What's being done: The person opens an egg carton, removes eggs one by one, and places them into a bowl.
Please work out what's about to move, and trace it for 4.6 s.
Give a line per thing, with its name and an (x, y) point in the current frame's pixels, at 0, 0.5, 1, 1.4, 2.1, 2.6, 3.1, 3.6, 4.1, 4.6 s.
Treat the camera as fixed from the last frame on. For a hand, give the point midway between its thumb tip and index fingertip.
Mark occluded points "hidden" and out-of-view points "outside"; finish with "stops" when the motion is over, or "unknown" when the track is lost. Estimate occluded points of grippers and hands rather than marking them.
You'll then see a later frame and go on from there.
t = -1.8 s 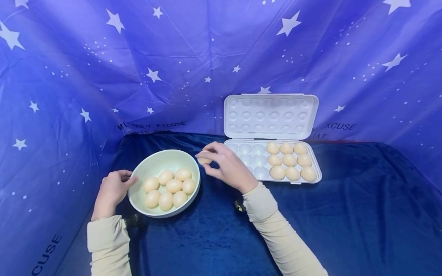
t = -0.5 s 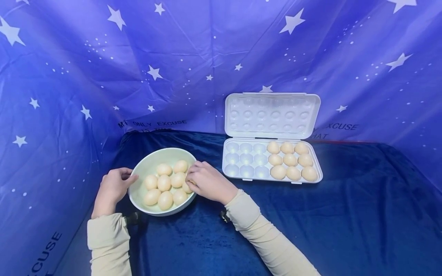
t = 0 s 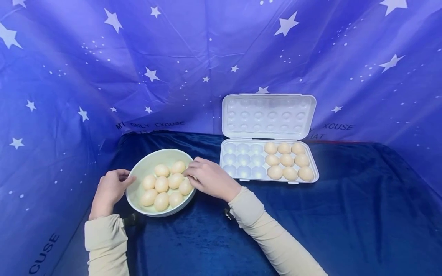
beige egg: (272, 160) (272, 160) (272, 160) (272, 160) (272, 158) (269, 149) (239, 147) (206, 158) (187, 170) (186, 180)
right hand: (192, 177) (226, 162) (258, 154) (275, 156) (276, 159) (272, 148) (241, 148) (208, 159) (189, 172) (192, 176)

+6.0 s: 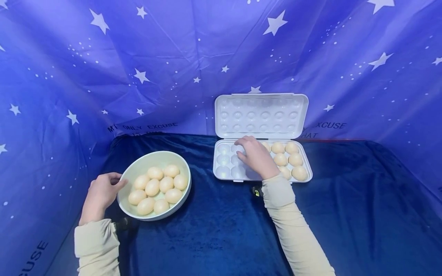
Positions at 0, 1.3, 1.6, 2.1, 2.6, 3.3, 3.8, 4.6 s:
beige egg: (265, 147) (263, 148) (263, 148) (266, 144) (260, 141) (251, 149) (250, 149) (206, 154)
right hand: (242, 148) (268, 145) (269, 144) (271, 142) (266, 140) (262, 149) (255, 147) (210, 157)

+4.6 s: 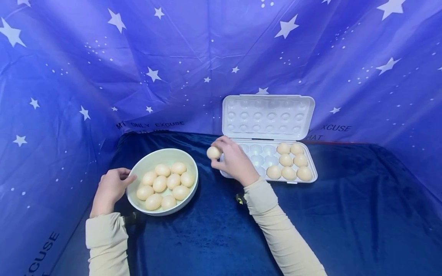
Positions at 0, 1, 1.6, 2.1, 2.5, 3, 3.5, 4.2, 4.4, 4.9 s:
beige egg: (214, 153) (187, 177) stops
beige egg: (274, 172) (274, 172) (274, 172) (274, 172) (274, 172) (274, 172) (274, 172) (276, 170) (275, 167) (261, 161)
right hand: (218, 155) (190, 176) (190, 181) (199, 173) (225, 169) (252, 166) (279, 172) (279, 173) (277, 171) (262, 164)

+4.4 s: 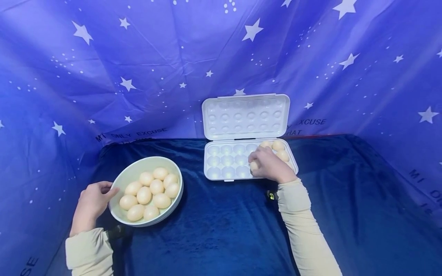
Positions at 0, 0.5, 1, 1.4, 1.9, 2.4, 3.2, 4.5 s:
beige egg: (256, 165) (241, 161) (204, 163) (178, 169) (163, 184) (160, 186) stops
right hand: (258, 168) (243, 164) (206, 166) (179, 173) (164, 185) (163, 184) (180, 175) (265, 154)

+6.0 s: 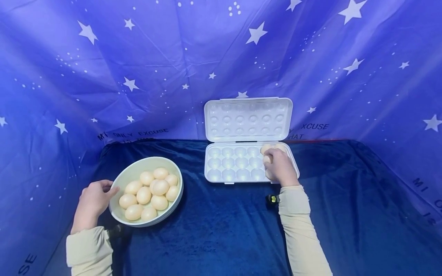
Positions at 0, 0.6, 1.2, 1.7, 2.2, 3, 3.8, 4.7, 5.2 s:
beige egg: (267, 159) (266, 155) (260, 150) (236, 146) (202, 156) (170, 181) (158, 187) stops
right hand: (273, 158) (272, 153) (262, 149) (238, 146) (205, 156) (169, 181) (164, 185) (190, 165) (221, 156)

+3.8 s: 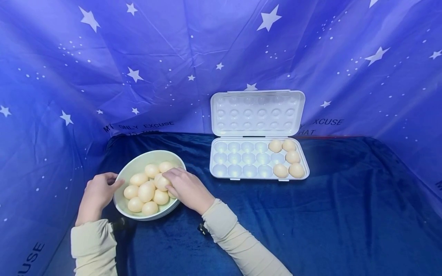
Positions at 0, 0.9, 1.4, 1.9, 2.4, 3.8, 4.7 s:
right hand: (169, 181) (195, 161) (228, 152) (248, 146) (265, 145) (280, 144) (279, 143)

